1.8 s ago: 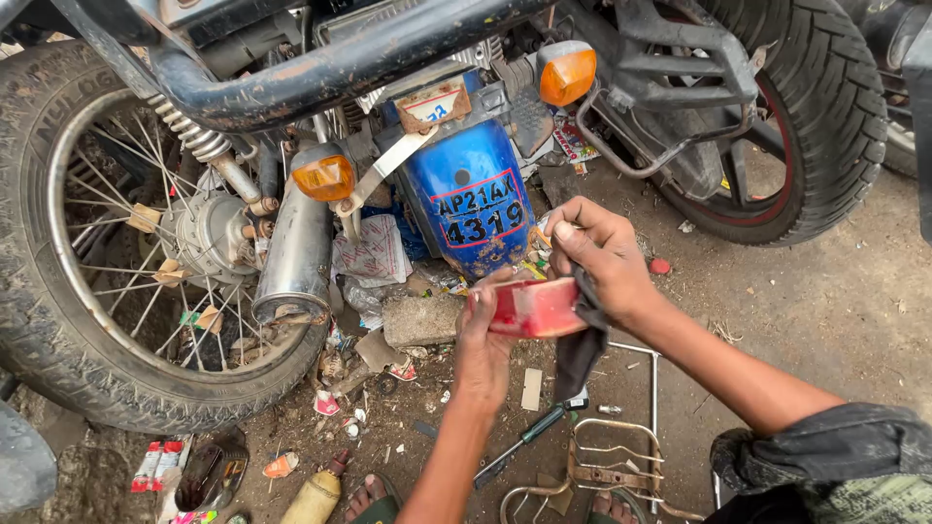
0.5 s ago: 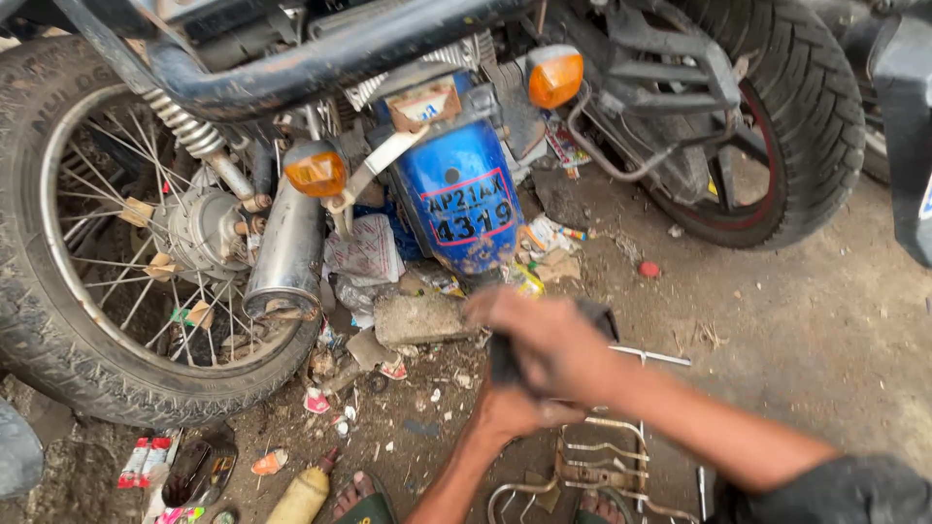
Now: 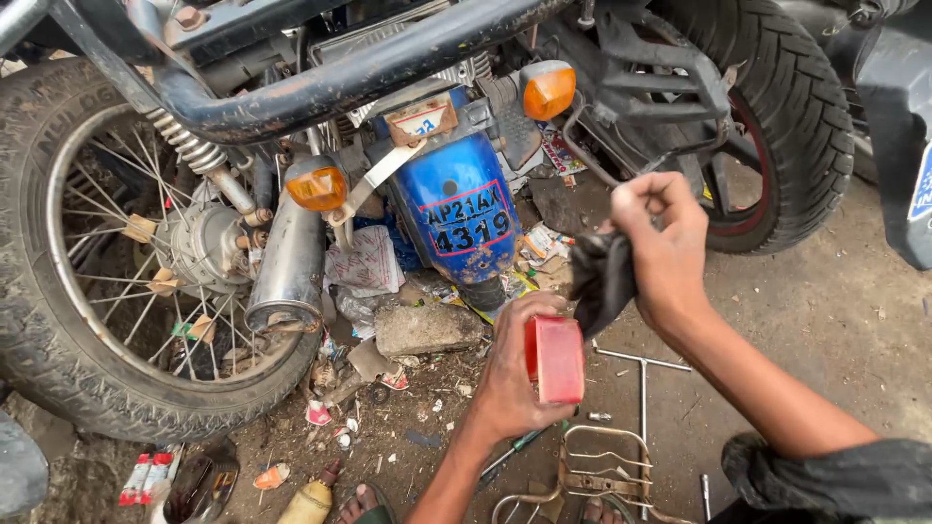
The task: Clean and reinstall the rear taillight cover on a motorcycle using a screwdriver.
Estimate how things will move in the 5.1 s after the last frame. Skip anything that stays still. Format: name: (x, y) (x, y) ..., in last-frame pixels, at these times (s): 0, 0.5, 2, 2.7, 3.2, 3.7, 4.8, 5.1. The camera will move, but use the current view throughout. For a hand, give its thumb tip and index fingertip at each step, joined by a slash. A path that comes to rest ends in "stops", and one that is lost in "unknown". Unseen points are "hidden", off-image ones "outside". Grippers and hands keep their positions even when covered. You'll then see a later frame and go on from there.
red taillight cover: (555, 358) (502, 326) (526, 378) (532, 391) stops
black cleaning cloth: (601, 279) (478, 407) (552, 328) (568, 335) stops
left hand: (577, 400)/(551, 310) (473, 320)/(517, 309) (468, 318)/(499, 304) (477, 324)/(505, 316) stops
right hand: (607, 206)/(615, 204) (530, 376)/(497, 358) (544, 313)/(543, 300) (546, 335)/(542, 315) (551, 339)/(541, 316) (543, 345)/(541, 321) (540, 336)/(534, 320) (546, 334)/(535, 317)

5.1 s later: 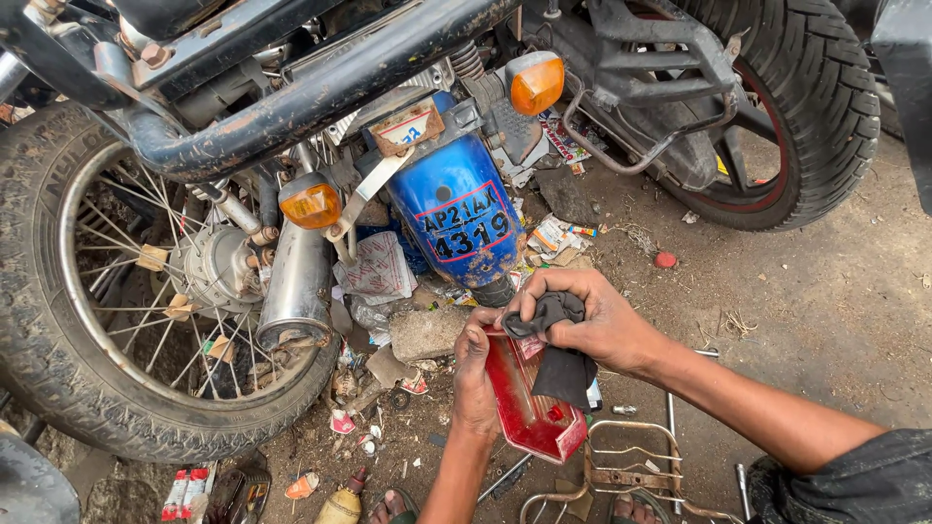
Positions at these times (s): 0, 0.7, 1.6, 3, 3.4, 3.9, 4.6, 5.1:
red taillight cover: (533, 399) (517, 375) (507, 355) (501, 362) (497, 366) (505, 362) (470, 340) (486, 304)
black cleaning cloth: (558, 342) (542, 342) (570, 326) (545, 348) (547, 324) (554, 359) (544, 333) (578, 304)
left hand: (469, 330)/(502, 321) (483, 324)/(494, 309) (454, 314)/(472, 302) (466, 323)/(473, 310) (503, 342)/(487, 315) (513, 345)/(497, 323) (419, 307)/(440, 297) (448, 321)/(437, 284)
right hand: (542, 339)/(530, 323) (519, 322)/(518, 304) (543, 295)/(541, 281) (512, 310)/(514, 300) (529, 275)/(526, 268) (521, 312)/(520, 301) (533, 414)/(503, 386) (552, 283)/(545, 269)

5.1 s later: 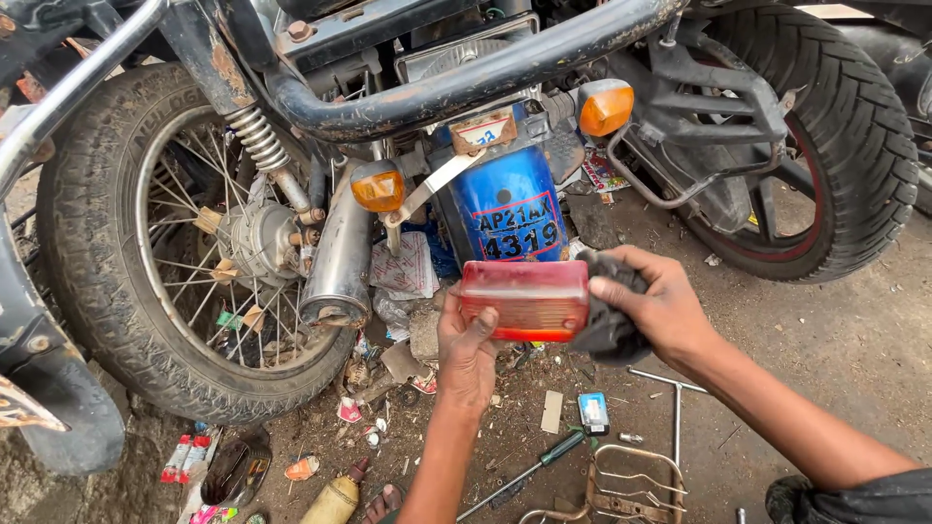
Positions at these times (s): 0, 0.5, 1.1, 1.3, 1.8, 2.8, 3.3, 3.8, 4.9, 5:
red taillight cover: (524, 300) (539, 332) (501, 274) (511, 189) (478, 92) (463, 68) (468, 76) (472, 77) (511, 77) (518, 72)
black cleaning cloth: (613, 311) (605, 366) (585, 299) (590, 242) (546, 172) (527, 154) (529, 170) (529, 166) (540, 134) (541, 137)
left hand: (489, 309)/(476, 277) (484, 303)/(519, 295) (448, 296)/(437, 256) (472, 228)/(421, 166) (441, 149)/(400, 102) (428, 130)/(380, 65) (427, 132)/(382, 66) (441, 133)/(388, 67) (454, 131)/(448, 109) (458, 121)/(461, 102)
right hand: (591, 288)/(584, 275) (572, 297)/(553, 321) (545, 321)/(551, 221) (548, 240)/(565, 160) (520, 132)/(547, 62) (509, 101)/(521, 80) (516, 107)/(523, 81) (520, 103)/(529, 88) (471, 167)/(584, 48) (482, 157)/(589, 35)

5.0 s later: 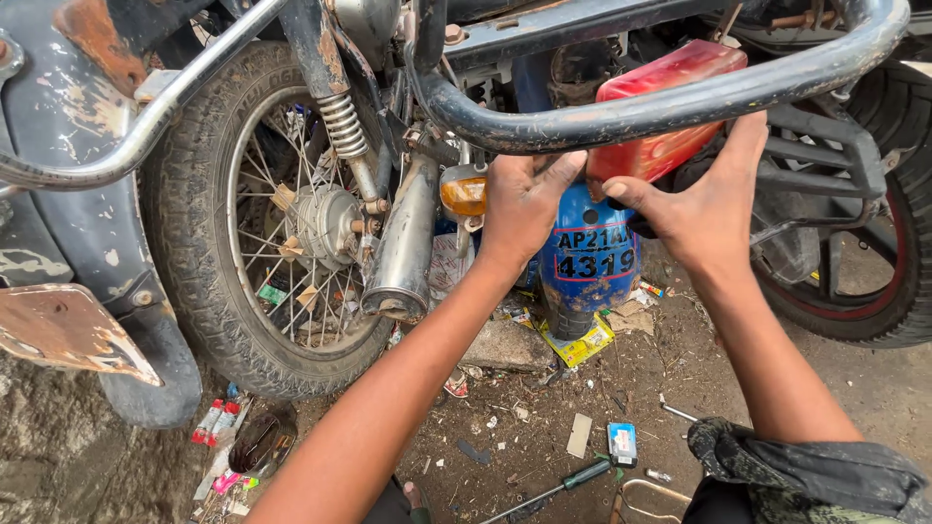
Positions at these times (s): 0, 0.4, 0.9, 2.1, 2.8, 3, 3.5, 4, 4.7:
red taillight cover: (663, 114) (703, 109) (686, 117) (591, 127) (580, 80) (582, 79) (582, 106) (582, 121) (587, 121)
black cleaning cloth: (673, 186) (652, 214) (651, 215) (653, 232) (653, 199) (654, 198) (667, 217) (669, 224) (601, 282)
left hand: (581, 155)/(583, 133) (622, 144)/(627, 101) (627, 153)/(627, 125) (542, 144)/(527, 97) (518, 70)/(522, 87) (520, 71)/(525, 90) (522, 112)/(515, 76) (538, 146)/(512, 87) (510, 123)/(507, 93)
right hand: (600, 197)/(755, 87) (656, 175)/(777, 64) (652, 185)/(760, 80) (632, 163)/(638, 132) (648, 76)/(645, 95) (648, 78)/(645, 93) (636, 129)/(648, 101) (626, 149)/(643, 134) (523, 179)/(677, 89)

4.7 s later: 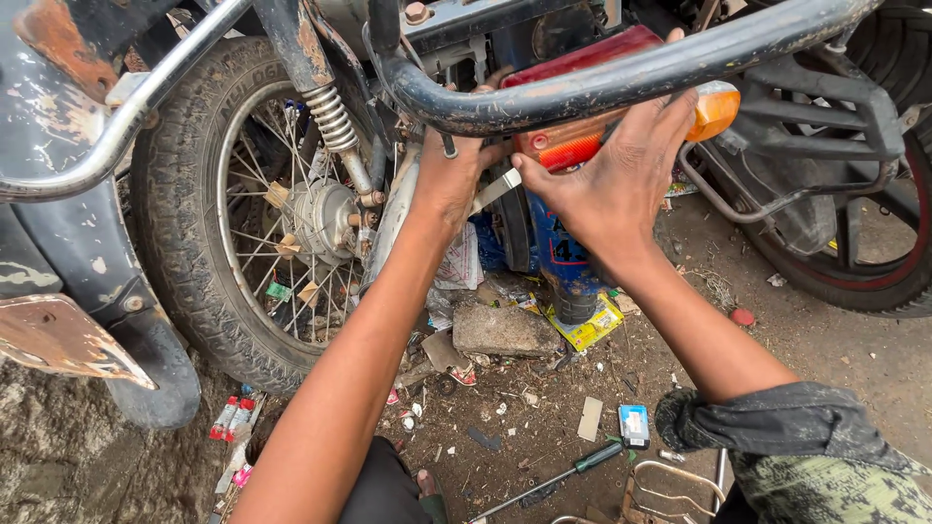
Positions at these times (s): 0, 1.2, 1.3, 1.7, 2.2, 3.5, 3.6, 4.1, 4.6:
red taillight cover: (585, 99) (518, 493) (511, 502) (514, 489) stops
black cleaning cloth: (604, 265) (592, 486) (588, 492) (567, 490) stops
small taillight bulb: (671, 456) (671, 456) (671, 456) (671, 456) (681, 433) hidden hidden hidden hidden
left hand: (506, 107)/(503, 76) (537, 258)/(536, 249) (547, 317)/(549, 311) (501, 440)/(523, 428) (619, 361)/(594, 339) (546, 76)/(554, 63) stops
right hand: (524, 164)/(677, 57) outside/(529, 455) outside/(523, 461) (596, 431)/(596, 426) (684, 444)/(680, 434) (587, 123)/(591, 103) (582, 124)/(586, 100) (594, 123)/(587, 96) (588, 106)/(588, 107)

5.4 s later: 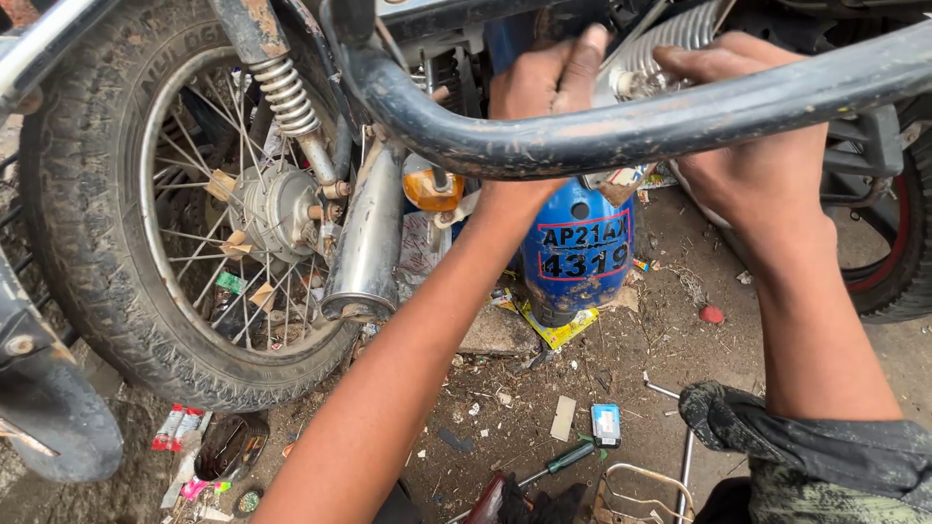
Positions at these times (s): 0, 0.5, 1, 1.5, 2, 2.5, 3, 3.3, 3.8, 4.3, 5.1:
small taillight bulb: (651, 83) (659, 88) (667, 98) hidden hidden hidden hidden hidden hidden hidden hidden
chrome taillight reflector housing: (652, 73) (624, 89) (636, 91) (635, 96) (692, 114) (673, 124) (669, 119) (660, 123) (670, 126) (662, 157) (683, 119)
left hand: (600, 31)/(596, 66) (571, 11)/(576, 52) (586, 13)/(586, 58) (582, 18)/(586, 63) (655, 81)/(619, 108) (642, 105)/(628, 117) (657, 106)/(627, 122) (656, 107)/(627, 118) (686, 101)/(643, 115) (644, 127)/(632, 128) (678, 137)/(649, 131)
right hand: (667, 110)/(670, 64) (642, 114)/(670, 69) (650, 130)/(678, 90) (686, 132)/(717, 92) (709, 170)/(711, 140) (665, 191)/(669, 163) (663, 178)/(674, 185) (667, 180)/(681, 191) (710, 176)/(723, 170) (705, 180)/(723, 168) (690, 178)/(702, 170)

